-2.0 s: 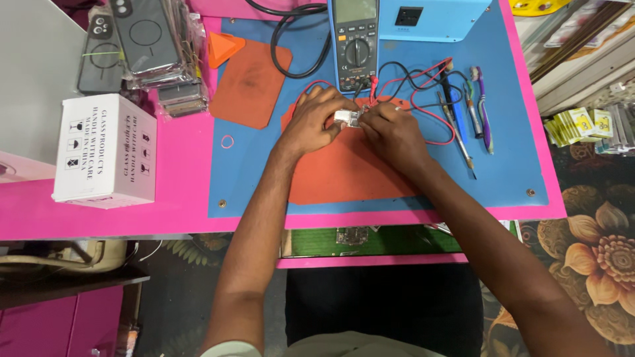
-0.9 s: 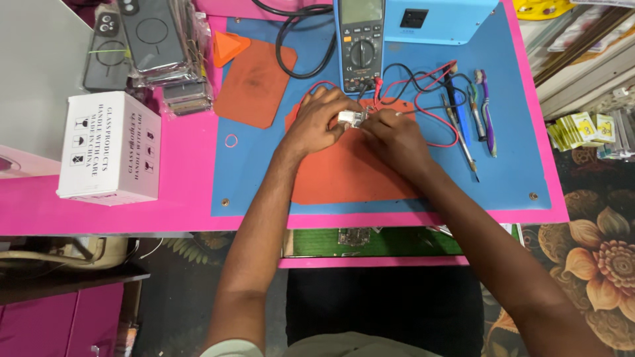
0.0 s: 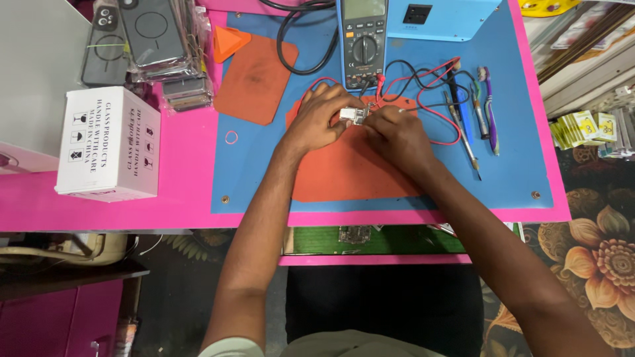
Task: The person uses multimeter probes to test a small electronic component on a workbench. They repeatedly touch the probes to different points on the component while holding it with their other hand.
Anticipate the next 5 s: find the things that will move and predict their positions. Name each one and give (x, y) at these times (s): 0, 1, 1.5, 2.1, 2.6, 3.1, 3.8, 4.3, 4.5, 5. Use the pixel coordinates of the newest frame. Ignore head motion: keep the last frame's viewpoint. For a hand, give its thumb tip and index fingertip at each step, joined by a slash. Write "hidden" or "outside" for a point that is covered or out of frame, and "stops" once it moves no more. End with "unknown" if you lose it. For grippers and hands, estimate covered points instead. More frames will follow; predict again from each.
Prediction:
left hand: (345, 126)/(359, 109) (343, 127)/(358, 108) (343, 127)/(358, 108) (344, 126)/(358, 108) (344, 126)/(357, 108) (344, 126)/(357, 107) (344, 127)/(356, 108) (343, 126)/(357, 108) (345, 127)/(358, 107) (356, 135)/(348, 112)
right hand: (367, 129)/(368, 124) (367, 126)/(368, 123) (369, 124)/(370, 120) (366, 127)/(367, 124) (368, 123)/(368, 121) (367, 122)/(368, 119) (367, 125)/(368, 122) (366, 126)/(367, 124) (372, 118)/(372, 117) (381, 110)/(385, 107)

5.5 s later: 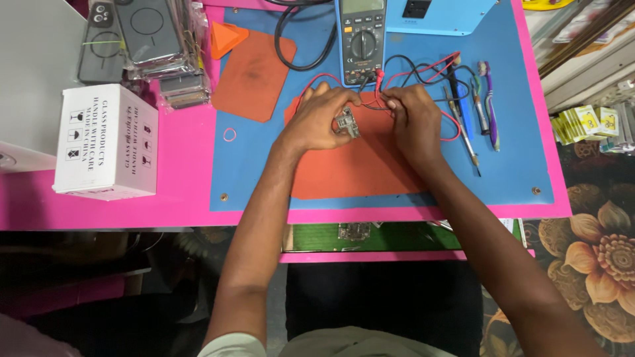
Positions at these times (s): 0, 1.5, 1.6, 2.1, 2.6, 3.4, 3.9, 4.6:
small circuit board with silver shields: (346, 122) (359, 107) stops
thin black multimeter probe: (378, 108) (372, 112) stops
left hand: (344, 137)/(355, 108) (356, 121)/(350, 101) stops
right hand: (392, 98)/(388, 94) (375, 112)/(374, 107) (374, 112)/(374, 108) (371, 117)/(371, 113) stops

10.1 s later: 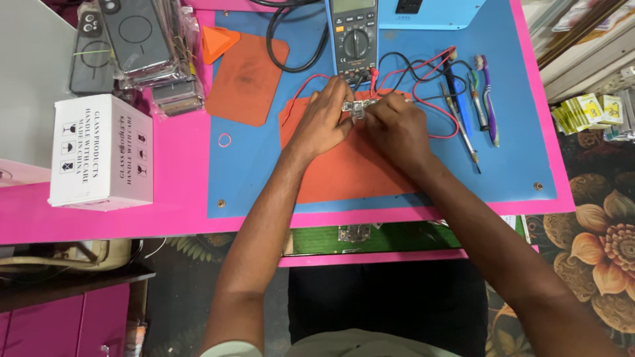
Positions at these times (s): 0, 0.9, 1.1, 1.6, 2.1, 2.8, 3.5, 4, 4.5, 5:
left hand: (350, 123)/(349, 101) (350, 123)/(348, 100) (350, 121)/(348, 100) (352, 113)/(351, 92) (345, 122)/(363, 84) (357, 118)/(364, 96) (358, 122)/(363, 79) stops
right hand: (368, 115)/(369, 112) (365, 119)/(366, 114) (366, 119)/(367, 111) (374, 109)/(378, 107) (379, 103)/(381, 98) (380, 103)/(386, 102) (369, 117)/(369, 110) (365, 122)/(365, 114) stops

